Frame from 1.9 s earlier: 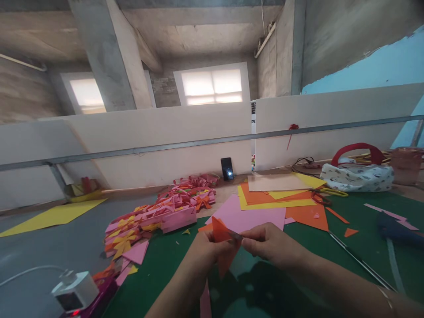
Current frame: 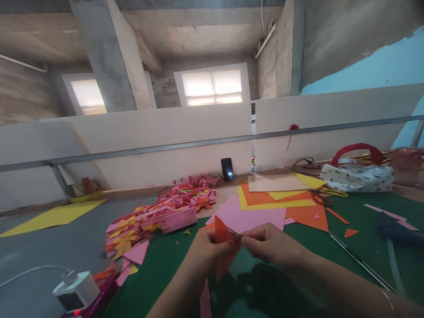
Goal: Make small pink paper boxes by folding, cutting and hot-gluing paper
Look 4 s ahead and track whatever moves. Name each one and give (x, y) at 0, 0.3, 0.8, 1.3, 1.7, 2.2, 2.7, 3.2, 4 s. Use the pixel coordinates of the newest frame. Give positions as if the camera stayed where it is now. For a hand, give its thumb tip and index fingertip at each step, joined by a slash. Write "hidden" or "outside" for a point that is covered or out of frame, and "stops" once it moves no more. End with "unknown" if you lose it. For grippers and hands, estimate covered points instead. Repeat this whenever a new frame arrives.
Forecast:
folded orange paper: (225, 244) (230, 250) (233, 251) (233, 251) (233, 251) (234, 251) (234, 250) (237, 252) (238, 256)
left hand: (244, 246)/(243, 238) (247, 255)/(246, 248) (250, 257)/(249, 254) (249, 260)/(247, 256) (250, 258)/(247, 255) (252, 253)/(248, 253) (254, 252)/(250, 252) (233, 227)/(230, 229) (235, 228)/(231, 237)
right hand: (239, 240)/(244, 259) (239, 243)/(232, 254) (239, 245)/(234, 258) (239, 246)/(237, 261) (238, 246)/(236, 262) (238, 243)/(237, 262) (239, 239)/(246, 261) (240, 234)/(245, 257) (239, 240)/(229, 243)

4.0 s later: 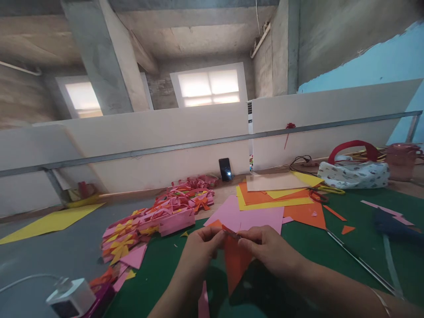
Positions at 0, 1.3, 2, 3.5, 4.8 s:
folded orange paper: (235, 257) (241, 263) (242, 265) (194, 225) (197, 227)
small pink-handled snips: (237, 237) (237, 236) (238, 238) (252, 246) hidden
left hand: (232, 229)/(229, 238) (235, 238)/(232, 243) (234, 240)/(231, 245) (188, 213)/(186, 212) (191, 213)/(191, 212)
right hand: (236, 241)/(226, 245) (237, 243)/(226, 248) (237, 242)/(235, 261) (238, 259)/(253, 270) outside

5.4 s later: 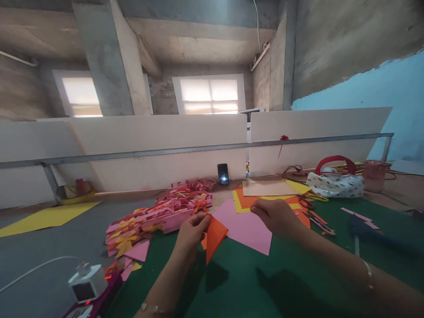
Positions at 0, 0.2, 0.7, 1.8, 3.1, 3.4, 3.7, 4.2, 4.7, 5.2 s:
folded orange paper: (215, 236) (216, 236) (233, 243) (230, 233) (230, 225) (229, 225) (231, 228) (234, 231) (237, 234) (234, 244)
left hand: (214, 217)/(210, 219) (214, 215)/(212, 219) (232, 224)/(230, 222) (226, 231)/(228, 224) (231, 233)/(229, 230) (232, 231)/(232, 233) (228, 228)/(229, 240) (231, 233)/(234, 236) (236, 237)/(231, 242) (246, 238)/(240, 261)
right hand: (255, 209)/(253, 216) (233, 226)/(232, 233) (236, 234)/(241, 242) (237, 227)/(231, 224) (238, 219)/(237, 228) (238, 220)/(236, 223) (237, 222)/(236, 213) (237, 221)/(237, 226) (238, 220)/(237, 225) (235, 229)/(233, 233)

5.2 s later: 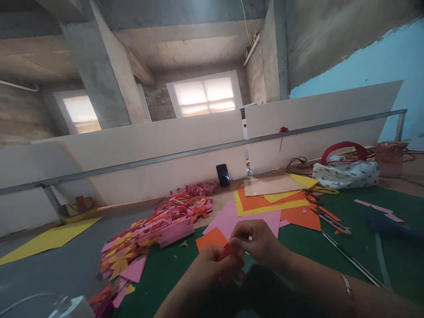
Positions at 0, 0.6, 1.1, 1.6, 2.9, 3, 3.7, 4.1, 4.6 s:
folded orange paper: (231, 259) (240, 229) (231, 244) (230, 246) (229, 241) stops
left hand: (243, 252)/(239, 279) (234, 241)/(232, 258) (241, 254)/(240, 271) (238, 257)/(236, 272) (232, 242)/(233, 244) (230, 246)/(229, 235) (222, 245)/(229, 238) (215, 242)/(219, 244) (226, 236)/(225, 234)
right hand: (231, 241)/(230, 245) (244, 211)/(245, 216) (232, 245)/(229, 229) (247, 212)/(249, 212) (238, 245)/(236, 241) (237, 245)/(232, 240) (233, 227)/(231, 232) (235, 236)/(234, 241) (233, 239)/(231, 240)

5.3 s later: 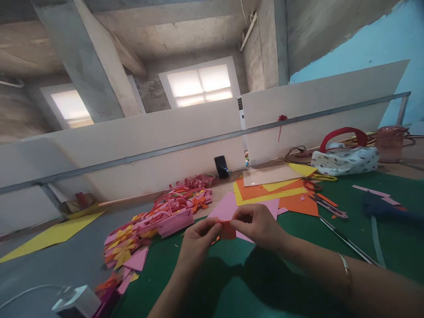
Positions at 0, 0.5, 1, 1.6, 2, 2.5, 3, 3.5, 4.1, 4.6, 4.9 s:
folded orange paper: (227, 230) (229, 235) (228, 233) (221, 223) (224, 222) (223, 221) (219, 222) (223, 225) (224, 224) (219, 223) (214, 221)
left hand: (224, 225)/(223, 225) (228, 229)/(230, 228) (229, 229)/(225, 231) (223, 224)/(215, 215) (227, 228)/(221, 214) (228, 231)/(221, 214) (226, 231)/(223, 219) (231, 233)/(226, 225) (231, 232)/(229, 227) (227, 229)/(225, 226) (224, 224)/(220, 220)
right hand: (233, 224)/(232, 229) (236, 227)/(235, 231) (237, 226)/(237, 229) (233, 217)/(226, 217) (234, 228)/(229, 227) (235, 230)/(228, 227) (229, 235)/(223, 227) (230, 230)/(228, 231) (234, 227)/(231, 230) (237, 210)/(235, 218) (300, 167)/(318, 184)

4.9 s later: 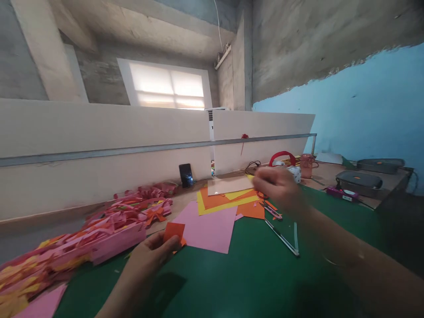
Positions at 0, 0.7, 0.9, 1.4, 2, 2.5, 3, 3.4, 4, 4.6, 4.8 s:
folded orange paper: (174, 233) (185, 235) (184, 235) (189, 240) (199, 238) (197, 237) (201, 235) (197, 236) (195, 238) (195, 234) (196, 235)
left hand: (185, 234)/(182, 231) (192, 240)/(190, 234) (192, 239)/(190, 235) (196, 252)/(195, 247) (193, 234)/(201, 235) (193, 233)/(195, 232) (198, 237)/(196, 233) (189, 233)/(194, 226) (188, 246)/(194, 227) (195, 239)/(196, 236) (198, 242)/(198, 239)
right hand: (251, 179)/(261, 192) (401, 230)/(393, 229) (336, 225)/(332, 229) (207, 229)/(203, 230) (204, 238)/(200, 243) (201, 241)/(208, 238) (205, 246)/(207, 244) (213, 231)/(200, 221) (205, 242)/(198, 238) (202, 236)/(204, 237) (203, 236)/(207, 227)

